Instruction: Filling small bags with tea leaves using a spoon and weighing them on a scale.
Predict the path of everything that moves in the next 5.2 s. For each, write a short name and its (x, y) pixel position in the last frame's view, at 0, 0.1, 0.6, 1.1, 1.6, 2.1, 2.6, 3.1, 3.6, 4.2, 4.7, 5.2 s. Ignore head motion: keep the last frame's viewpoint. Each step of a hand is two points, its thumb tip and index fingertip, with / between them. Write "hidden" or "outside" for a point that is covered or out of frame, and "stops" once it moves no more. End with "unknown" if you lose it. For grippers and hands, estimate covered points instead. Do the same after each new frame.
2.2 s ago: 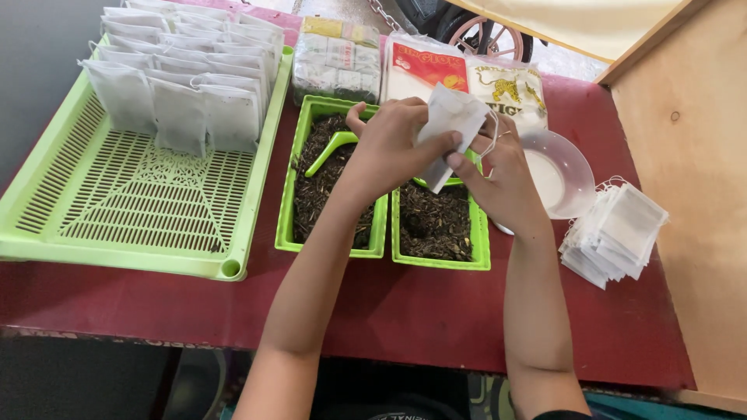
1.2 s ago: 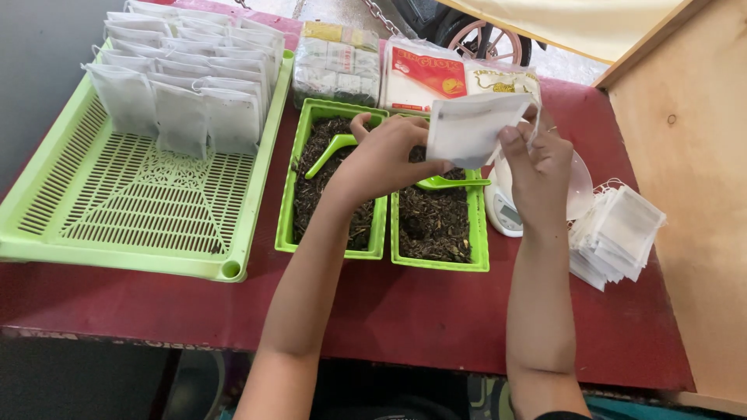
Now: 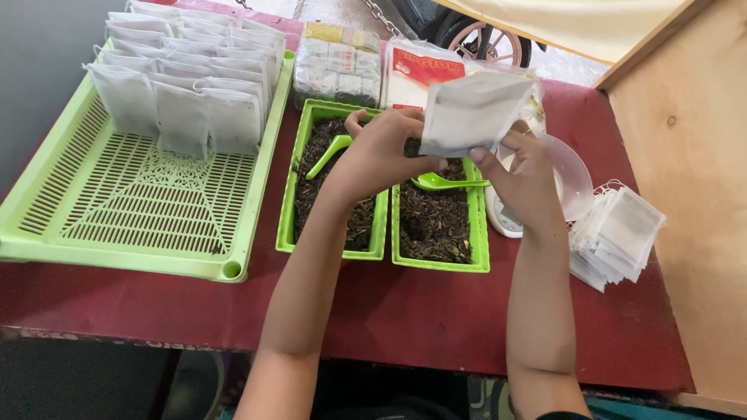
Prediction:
white drawstring tea bag: (472, 114) (481, 100) (475, 122) (483, 131) (481, 150) (476, 145) (469, 156) (466, 156) (453, 165) (447, 166) (450, 164) (448, 177)
left hand: (452, 165)/(448, 146) (450, 156)/(444, 151) (451, 166)/(447, 154) (462, 178)/(457, 156) (456, 178)/(458, 160) (456, 164)/(457, 160) (451, 165)/(454, 160) (445, 170)/(443, 170) (455, 152)/(453, 149) (440, 143)/(444, 136) (457, 155)/(447, 113) (457, 161)/(459, 151)
right hand: (469, 151)/(470, 142) (474, 151)/(478, 163) (474, 148)/(471, 152) (472, 154)/(478, 149) (452, 169)/(466, 120) (467, 150)/(474, 119) (478, 146)/(486, 138) (478, 145)/(485, 143) (470, 151)/(472, 144) (486, 140)/(460, 134) (466, 153)/(474, 142) (460, 157)/(467, 149)

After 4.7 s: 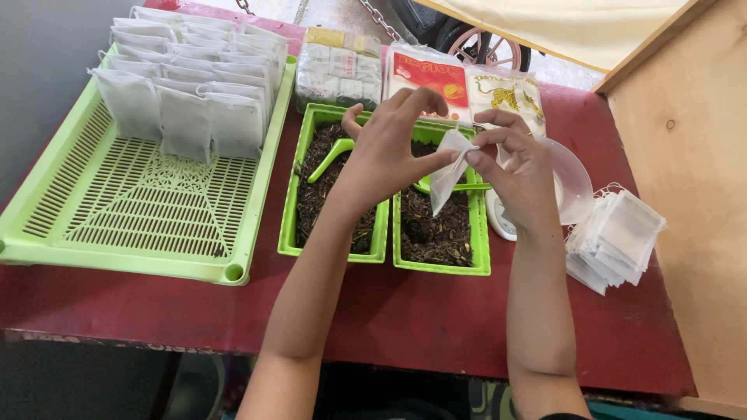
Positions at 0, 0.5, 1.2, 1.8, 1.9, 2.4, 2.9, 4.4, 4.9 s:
white drawstring tea bag: (449, 168) (448, 180) (440, 173) (453, 170) (456, 165) (446, 155) (440, 150) stops
left hand: (456, 159)/(446, 118) (457, 164)/(459, 155) (451, 150)/(444, 146) (467, 197)/(463, 140) (464, 199)/(455, 160) (421, 192)/(413, 166) (408, 182)/(398, 159) stops
right hand: (466, 157)/(473, 146) (459, 161)/(466, 153) (462, 166)/(472, 148) (472, 153)/(476, 146) (475, 152)/(479, 146) (485, 145)/(483, 133) (472, 189)/(477, 172) (460, 164)/(459, 160) (459, 163)/(467, 169)

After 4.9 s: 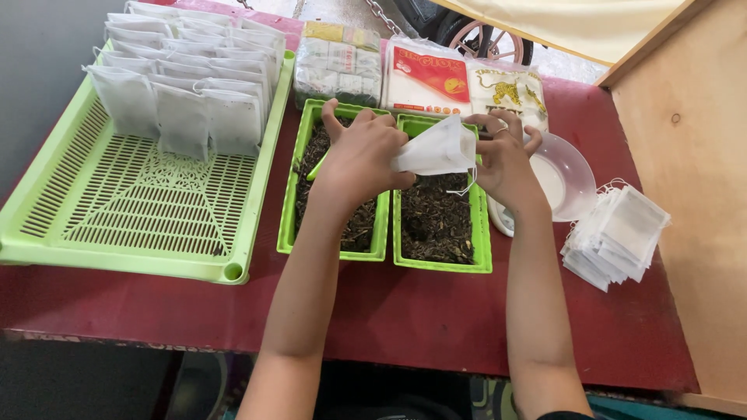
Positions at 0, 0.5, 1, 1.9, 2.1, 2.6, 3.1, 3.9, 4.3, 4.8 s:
white drawstring tea bag: (440, 148) (438, 150) (419, 150) (425, 146) (419, 143) (412, 142) (412, 142) (411, 152) (421, 152) (408, 142)
green plastic spoon: hidden (460, 174) (480, 156) (483, 131) (497, 115) (449, 160) (454, 166) (501, 126) (481, 125) (473, 148)
left hand: (406, 177)/(398, 157) (407, 176)/(396, 157) (391, 177)/(374, 160) (420, 185)/(394, 171) (409, 180)/(384, 167) (394, 172)/(375, 159) (395, 172)/(377, 159) (386, 178)/(369, 177) (414, 183)/(386, 173) (394, 172)/(371, 167)
right hand: (460, 159)/(469, 165) (478, 155)/(477, 152) (508, 137)/(507, 141) (520, 149)/(515, 133) (553, 137)/(542, 120) (467, 158)/(465, 148) (467, 160)/(467, 153) (552, 114)/(543, 118) (525, 134)/(518, 127) (501, 136)/(505, 139)

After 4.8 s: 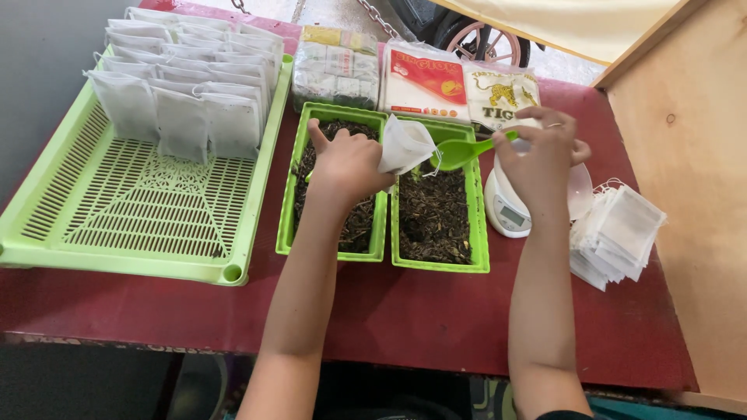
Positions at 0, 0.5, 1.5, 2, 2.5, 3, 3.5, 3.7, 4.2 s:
white drawstring tea bag: (405, 145) (415, 138) (451, 136) (454, 124) (468, 111) (458, 126) (460, 136) (458, 140) (457, 128)
green plastic spoon: (469, 149) (444, 173) (441, 178) stops
left hand: (391, 175)/(369, 169) (402, 168)/(379, 156) (442, 179)/(430, 151) (440, 172)/(436, 157) (432, 153)/(433, 149) (444, 170)/(436, 155) (452, 183)/(445, 158) (455, 187)/(451, 162) (460, 165)/(450, 150)
right hand: (497, 138)/(501, 141) (451, 158)/(456, 137) (479, 139)/(481, 135) (451, 165)/(458, 154) (458, 160)/(461, 140) (458, 158)/(450, 149) (456, 152)/(449, 144) (452, 160)/(452, 151) (488, 136)/(473, 144)

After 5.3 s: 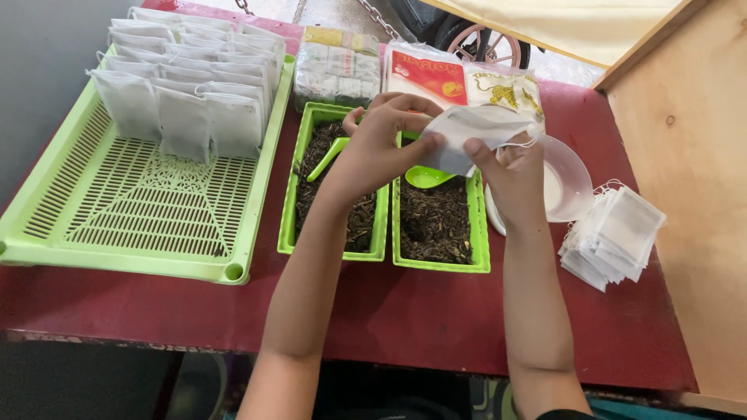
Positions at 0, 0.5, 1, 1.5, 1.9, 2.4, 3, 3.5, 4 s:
white drawstring tea bag: (473, 138) (472, 132) (443, 147) (440, 132) (435, 134) (432, 127) (525, 123) (569, 145) (559, 143)
left hand: (443, 141)/(450, 139) (455, 159)/(452, 145) (430, 158)/(426, 148) (409, 127)/(409, 129) (408, 127)/(406, 126) (409, 120)/(405, 124) (501, 102)/(504, 106) (539, 124)/(548, 132) (526, 125)/(532, 120)
right hand: (466, 140)/(472, 115) (466, 140)/(461, 131) (457, 140)/(454, 132) (462, 137)/(466, 141) (463, 132)/(465, 135) (462, 125)/(463, 124) (556, 127)/(554, 132) (595, 152)/(595, 153) (591, 152)/(589, 147)

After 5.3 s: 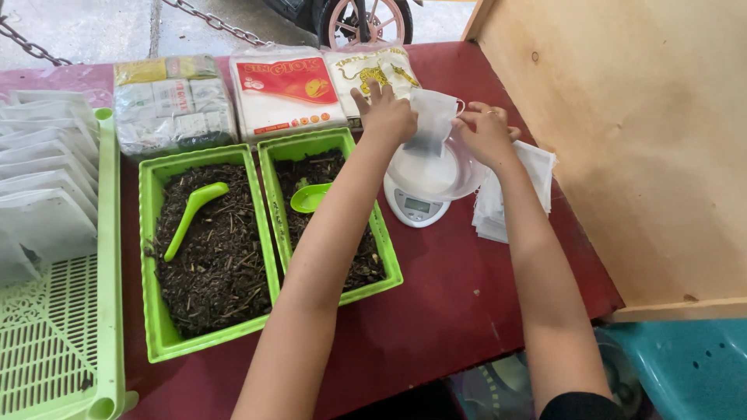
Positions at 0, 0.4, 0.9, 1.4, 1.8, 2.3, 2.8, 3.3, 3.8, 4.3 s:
white drawstring tea bag: (430, 121) (435, 121) (405, 118) (224, 139) (17, 201) outside outside outside outside hidden
left hand: (412, 112)/(402, 107) (409, 106)/(413, 110) (371, 107)/(377, 107) (189, 130)/(191, 130) outside outside outside outside (211, 129)/(212, 121) (401, 122)/(403, 115)
right hand: (455, 122)/(456, 119) (457, 122)/(459, 118) (434, 113)/(435, 112) (253, 125)/(254, 116) (63, 180)/(70, 171) outside outside (46, 197)/(32, 197) (283, 126)/(271, 126) (466, 126)/(458, 122)

